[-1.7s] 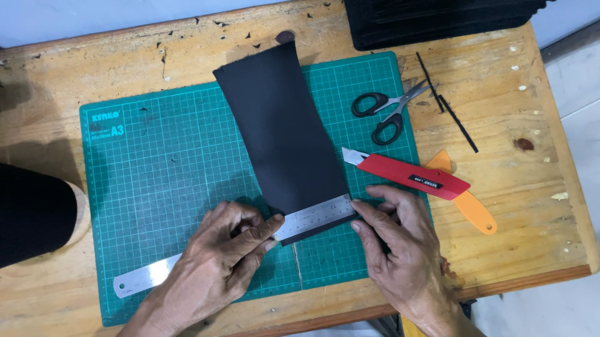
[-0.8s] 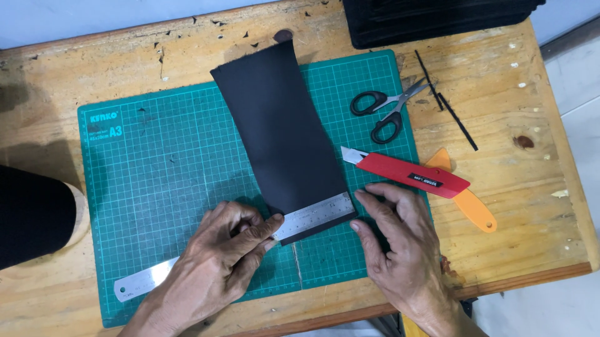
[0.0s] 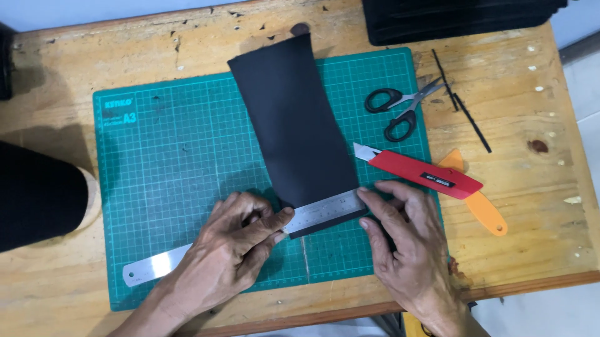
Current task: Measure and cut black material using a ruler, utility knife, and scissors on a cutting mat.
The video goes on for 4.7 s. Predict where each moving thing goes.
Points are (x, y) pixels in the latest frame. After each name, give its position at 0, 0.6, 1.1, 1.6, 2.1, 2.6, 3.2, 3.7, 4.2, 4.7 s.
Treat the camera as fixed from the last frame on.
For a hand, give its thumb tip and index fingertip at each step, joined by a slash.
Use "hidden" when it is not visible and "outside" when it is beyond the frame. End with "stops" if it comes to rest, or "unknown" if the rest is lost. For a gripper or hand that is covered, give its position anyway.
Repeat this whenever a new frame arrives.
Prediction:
steel ruler: (244, 237) (241, 238) (238, 240) (241, 245) (264, 236) (263, 236) (258, 232) (259, 233) (259, 229) (262, 224)
black fabric piece: (297, 134) (297, 134) (297, 134) (298, 136) (309, 127) (316, 127) stops
red utility knife: (421, 172) (421, 172) (421, 172) (421, 172) (421, 172) (421, 172) (421, 172) (427, 172) (435, 163) (435, 163)
black-handled scissors: (407, 104) (407, 104) (407, 104) (407, 104) (407, 104) (407, 104) (407, 104) (423, 88) stops
left hand: (275, 236)/(293, 213) (272, 235)/(288, 218) (267, 221)/(269, 177) (281, 222)/(288, 213) (306, 213)/(312, 198) (303, 232)/(312, 214) (299, 229)/(308, 210) (298, 231)/(308, 212) (298, 230)/(308, 210) (294, 225)/(311, 205)
right hand: (364, 218)/(360, 190) (368, 215)/(348, 202) (351, 220)/(345, 201) (353, 219)/(348, 200) (365, 206)/(368, 189) (369, 207)/(371, 189) (369, 209)/(371, 196) (417, 177)/(421, 180) (386, 201)/(376, 187) (399, 199)/(377, 185)

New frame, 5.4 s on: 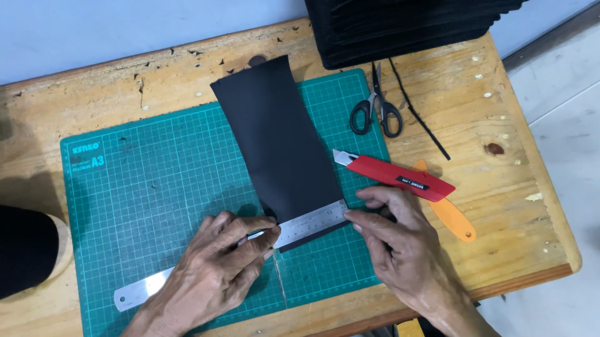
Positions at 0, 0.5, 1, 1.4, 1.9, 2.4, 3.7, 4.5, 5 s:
left hand: (264, 252)/(278, 237) (261, 252)/(280, 236) (262, 254)/(284, 235) (264, 253)/(284, 238) (262, 253)/(283, 239) (259, 253)/(282, 238) (259, 252)/(285, 237) (253, 247)/(281, 240) (252, 245)/(287, 240)
right hand: (359, 223)/(344, 214) (362, 221)/(342, 212) (374, 219)/(347, 207) (370, 218)/(341, 207) (374, 219)/(342, 206) (367, 219)/(341, 207) (378, 229)/(334, 213) (378, 225)/(333, 215) (383, 227)/(331, 217)

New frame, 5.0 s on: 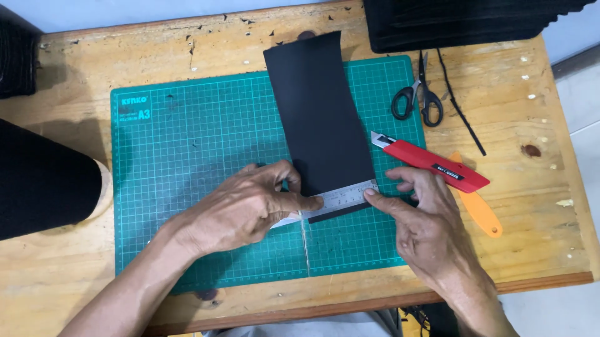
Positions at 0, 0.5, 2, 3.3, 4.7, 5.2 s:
red utility knife: (432, 163) (431, 163) (416, 255) (350, 284) stops
left hand: (287, 210)/(322, 210) (301, 215)/(319, 210) (296, 210)/(320, 202) stops
right hand: (415, 211)/(365, 194) (398, 187)/(395, 166) (433, 293)/(388, 237) (320, 275)/(325, 252) stops

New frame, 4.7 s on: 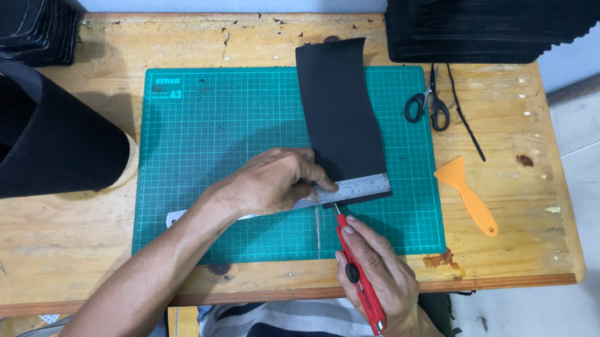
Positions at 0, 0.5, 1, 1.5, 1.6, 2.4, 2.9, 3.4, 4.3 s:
red utility knife: (359, 271) (358, 270) (357, 270) (353, 269) (355, 269) (352, 268) (347, 265) (350, 267) (361, 267)

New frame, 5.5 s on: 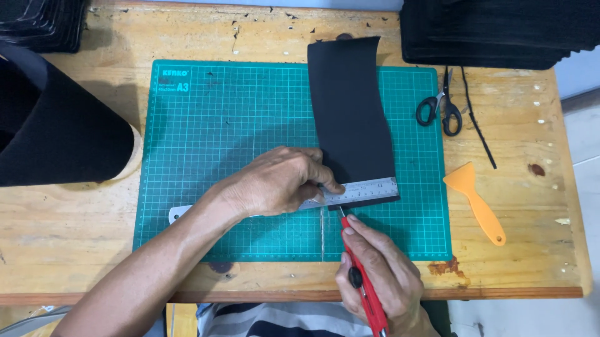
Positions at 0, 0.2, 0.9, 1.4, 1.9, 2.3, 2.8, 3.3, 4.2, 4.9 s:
steel ruler: (284, 202) (284, 202) (287, 201) (288, 200) (285, 202) (282, 202) (287, 204) (283, 203) (247, 189) (226, 172)
black fabric piece: (352, 122) (352, 122) (352, 122) (352, 122) (352, 122) (352, 122) (352, 122) (352, 122) (358, 124) (362, 131)
red utility knife: (363, 272) (362, 276) (478, 244) (456, 190) (447, 190) stops
left hand: (319, 193)/(340, 189) (317, 192)/(340, 190) (320, 192)/(341, 189) (323, 195)/(344, 190) (322, 202)/(347, 193) (314, 209)/(333, 171) (330, 203)/(332, 192) (327, 209)/(335, 197) (283, 176)/(289, 165) (248, 143)/(244, 114)
right hand: (345, 251)/(346, 231) (346, 254)/(344, 231) (444, 211)/(453, 193) (453, 188)/(424, 167) (394, 204)/(391, 190) (389, 203)/(381, 189) (392, 205)/(385, 191) (388, 206)/(383, 191) (380, 199)/(379, 178) (359, 72)/(358, 36)

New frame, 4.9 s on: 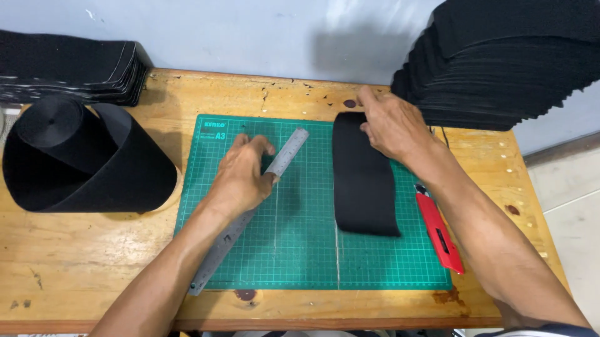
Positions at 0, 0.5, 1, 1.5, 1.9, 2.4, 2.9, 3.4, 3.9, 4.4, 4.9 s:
steel ruler: (253, 206) (245, 196) (226, 167) (290, 188) (305, 190) (328, 189) (333, 187) (346, 192) (354, 192) stops
black fabric piece: (364, 175) (398, 161) (350, 177) (314, 206) (319, 208) (338, 204) (345, 203) stops
left hand: (273, 182)/(271, 158) (259, 162)/(256, 142) (227, 118)/(231, 118) (290, 163)/(293, 136) (307, 178)/(306, 142) (333, 173)/(333, 139) (340, 189)/(339, 149) (347, 221)/(345, 152) (360, 223)/(355, 156) (361, 248)/(354, 160) (363, 245)/(355, 163)
right hand: (363, 128)/(362, 103) (451, 159)/(435, 121) (391, 232)/(386, 200) (313, 310)/(306, 256) (335, 281)/(344, 247) (352, 263)/(368, 271) (361, 272)/(367, 259) (378, 269)/(379, 253) (380, 264)/(378, 260) (382, 261)/(378, 256) (376, 254)/(372, 239)

